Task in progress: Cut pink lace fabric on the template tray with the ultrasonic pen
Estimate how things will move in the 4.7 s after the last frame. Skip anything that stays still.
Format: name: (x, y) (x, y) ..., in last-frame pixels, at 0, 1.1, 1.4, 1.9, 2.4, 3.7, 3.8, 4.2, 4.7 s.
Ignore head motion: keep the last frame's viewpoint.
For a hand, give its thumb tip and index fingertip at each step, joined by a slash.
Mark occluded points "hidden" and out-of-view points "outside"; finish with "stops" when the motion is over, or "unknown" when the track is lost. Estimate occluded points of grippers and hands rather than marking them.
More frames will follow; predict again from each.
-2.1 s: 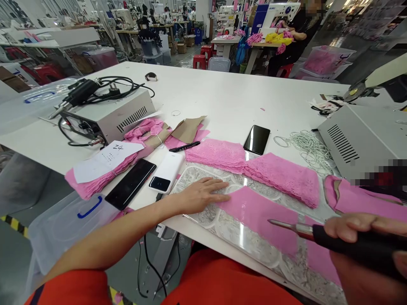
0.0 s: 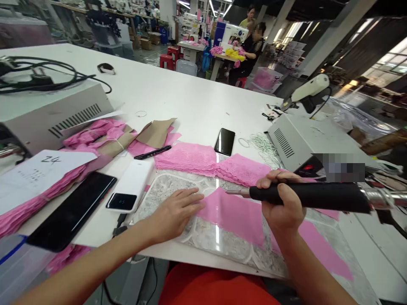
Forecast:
black ultrasonic cutting pen: (315, 196) (296, 183) (299, 184) (289, 186) (286, 188) (262, 193) (263, 193) (316, 182) (324, 192)
left hand: (189, 209)/(205, 206) (195, 219)/(206, 211) (193, 221)/(204, 213) (193, 223)/(202, 214) (192, 224)/(202, 215) (192, 227)/(201, 217) (192, 227)/(201, 217) (193, 226)/(204, 215) (201, 231)/(206, 214)
right hand: (277, 185)/(280, 181) (261, 176)/(264, 176) (263, 176)/(266, 174) (257, 180)/(260, 177) (253, 182)/(256, 179) (231, 189)/(232, 185) (230, 189)/(231, 188) (277, 177)/(278, 174) (289, 182)/(290, 180)

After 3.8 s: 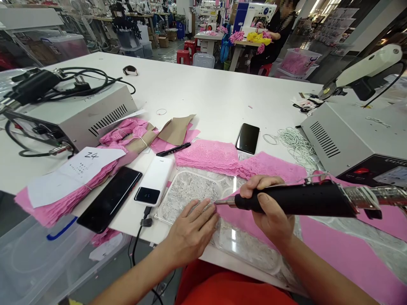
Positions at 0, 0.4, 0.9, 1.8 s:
black ultrasonic cutting pen: (302, 200) (386, 193) (395, 205) outside
left hand: (212, 226)/(221, 216) (214, 225)/(225, 215) (221, 231)/(227, 214) (220, 226)/(229, 214)
right hand: (258, 192)/(259, 190) (321, 182)/(323, 177) (337, 188)/(338, 185) (358, 192)/(356, 189)

